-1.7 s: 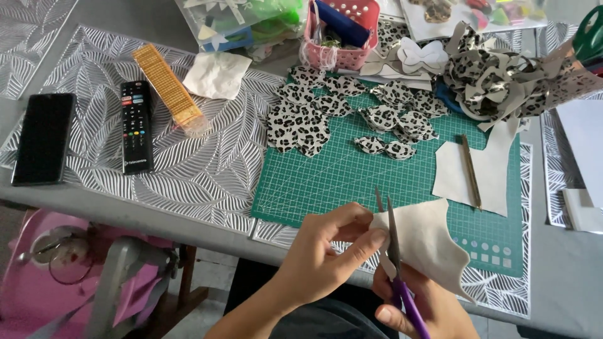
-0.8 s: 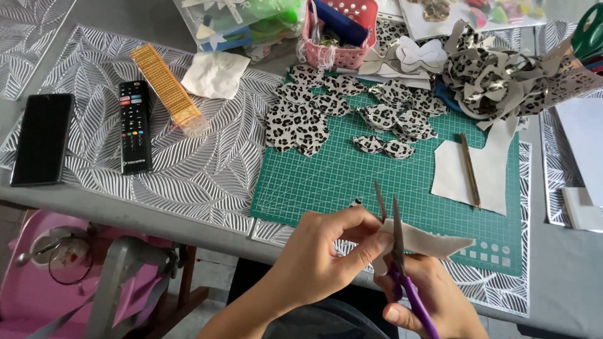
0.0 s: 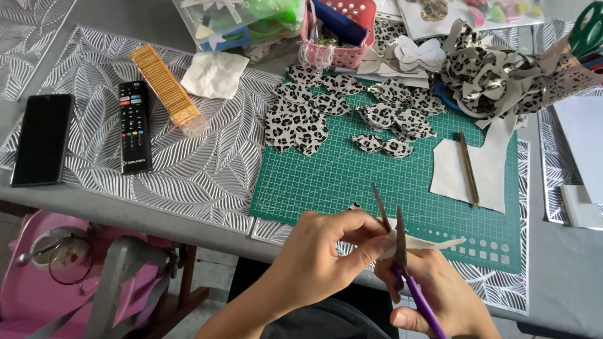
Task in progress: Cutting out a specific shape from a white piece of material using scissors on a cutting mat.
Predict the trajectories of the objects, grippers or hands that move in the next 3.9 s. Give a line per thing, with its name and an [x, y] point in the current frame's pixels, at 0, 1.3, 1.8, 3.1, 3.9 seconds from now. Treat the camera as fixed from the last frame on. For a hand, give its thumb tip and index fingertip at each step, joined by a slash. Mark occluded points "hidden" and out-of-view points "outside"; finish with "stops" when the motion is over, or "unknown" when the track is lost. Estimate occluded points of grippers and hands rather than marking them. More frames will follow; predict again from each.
purple-handled scissors: [402, 268] [390, 265] [403, 244] [446, 159] [469, 237]
white fabric piece with leopard-print reverse: [424, 243] [413, 231] [410, 235] [410, 235] [401, 251]
small leopard-print fabric cutout: hidden [380, 249] [346, 214] [376, 141] [383, 149]
left hand: [394, 246]/[390, 242] [389, 233]/[386, 234] [346, 210]/[349, 214] [349, 151]/[365, 140] [367, 227]/[376, 229]
right hand: [396, 317]/[396, 295] [367, 299]/[381, 297] [365, 272]/[382, 271] [429, 168]/[430, 164] [429, 258]/[441, 252]

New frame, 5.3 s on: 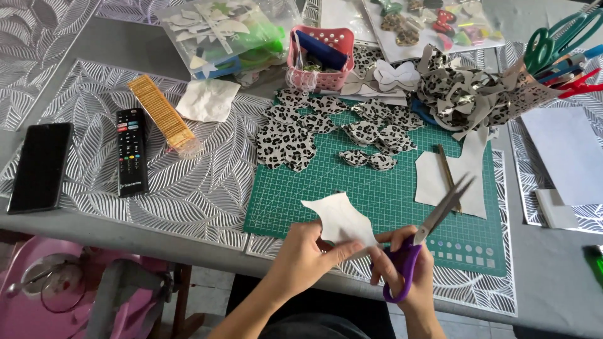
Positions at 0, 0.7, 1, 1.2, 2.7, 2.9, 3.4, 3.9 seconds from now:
purple-handled scissors: [415, 241] [365, 272] [371, 271] [372, 274] [371, 277] stops
white fabric piece with leopard-print reverse: [343, 221] [333, 200] [333, 207] [329, 207] [323, 212] [324, 219] [324, 222] [320, 221]
left hand: [362, 250]/[353, 240] [352, 234]/[316, 234] [351, 240]/[313, 235] [351, 242]/[324, 225] [354, 243]/[332, 232] [358, 242]/[342, 188] [353, 247]/[336, 196] [355, 246]/[338, 186]
right hand: [373, 251]/[393, 251] [354, 322]/[354, 301] [355, 319]/[357, 296] [353, 320]/[357, 293] [351, 317]/[363, 304] [358, 325]/[360, 307] [357, 319]/[352, 301] [356, 324]/[361, 307]

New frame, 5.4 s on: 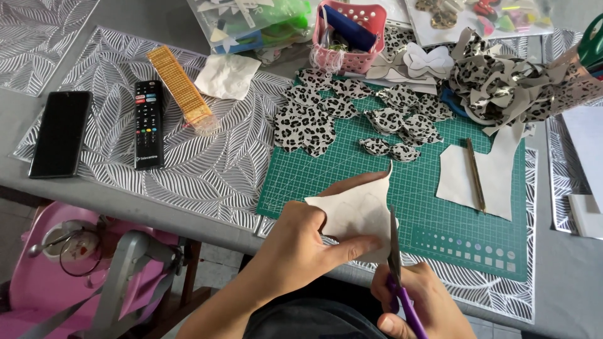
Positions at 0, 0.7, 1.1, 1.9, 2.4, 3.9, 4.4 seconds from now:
white fabric piece with leopard-print reverse: [359, 216] [366, 219] [363, 220] [374, 226] [375, 226] [372, 236] [379, 238]
left hand: [379, 244]/[371, 217] [376, 252]/[384, 201] [371, 256]/[390, 190] [376, 259]/[394, 188] [377, 263]/[395, 190] [380, 256]/[373, 198] [383, 238]/[384, 232]

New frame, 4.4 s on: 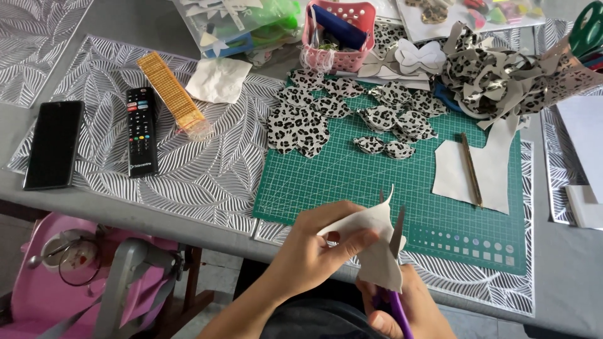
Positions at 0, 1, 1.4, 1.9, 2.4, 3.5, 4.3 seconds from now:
white fabric piece with leopard-print reverse: [371, 237] [370, 237] [370, 240] [368, 241] [368, 243] [360, 247] [358, 247]
left hand: [375, 237]/[376, 231] [368, 238]/[371, 238] [376, 239]/[380, 241] [376, 238]/[378, 243] [380, 242]/[366, 261] [376, 248]/[369, 257] [376, 254]/[378, 256]
right hand: [371, 319]/[379, 309] [368, 319]/[376, 308] [377, 319]/[368, 311] [373, 317]/[383, 313] [381, 323]/[372, 309] [382, 326]/[376, 313] [379, 323]/[397, 310]

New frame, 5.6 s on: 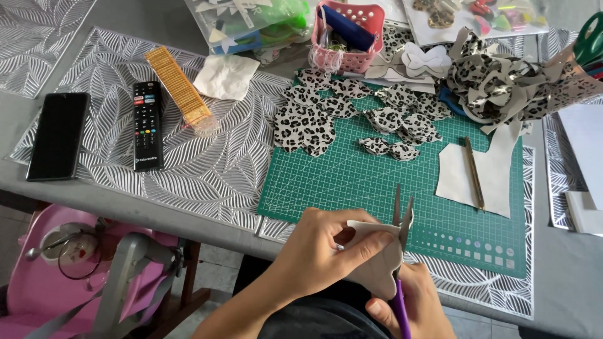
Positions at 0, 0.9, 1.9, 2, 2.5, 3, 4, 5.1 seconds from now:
purple-handled scissors: [399, 266] [401, 264] [407, 255] [406, 257] [402, 257] [401, 259] [402, 266] [399, 265]
white fabric piece with leopard-print reverse: [376, 252] [364, 231] [383, 185] [389, 181] [399, 185] [400, 186] [391, 201] [394, 203]
left hand: [388, 239]/[394, 237] [381, 233]/[342, 240] [392, 222]/[395, 224] [392, 218]/[396, 217] [393, 222]/[388, 219] [391, 226]/[389, 222] [395, 242]/[387, 250] [389, 241]/[383, 247]
right hand: [369, 303]/[381, 299] [392, 314]/[400, 301] [377, 282]/[393, 279] [378, 285]/[391, 279] [384, 298]/[393, 283] [380, 297]/[395, 285] [385, 311]/[387, 292] [381, 311]/[384, 295]

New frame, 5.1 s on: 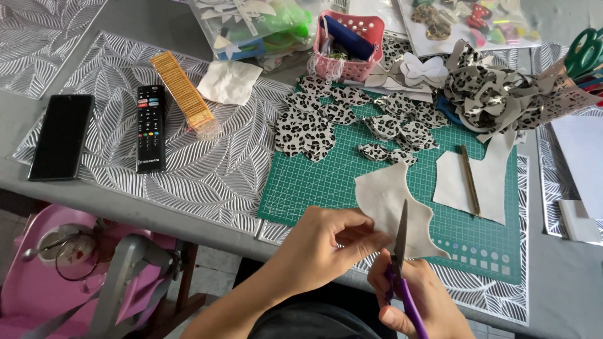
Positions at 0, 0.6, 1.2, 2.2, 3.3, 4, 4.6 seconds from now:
white fabric piece with leopard-print reverse: [393, 207] [408, 215] [411, 220] [418, 231] [412, 235] [406, 234] [405, 235]
left hand: [387, 244]/[382, 249] [392, 241]/[391, 241] [394, 242]/[386, 252] [395, 252]/[394, 253] [387, 243]/[387, 235] [387, 247]/[386, 248] [389, 236]/[387, 230]
right hand: [380, 313]/[382, 298] [385, 312]/[385, 297] [388, 313]/[398, 305] [391, 318]/[396, 308] [387, 314]/[401, 303] [374, 312]/[385, 299] [373, 309]/[381, 300]

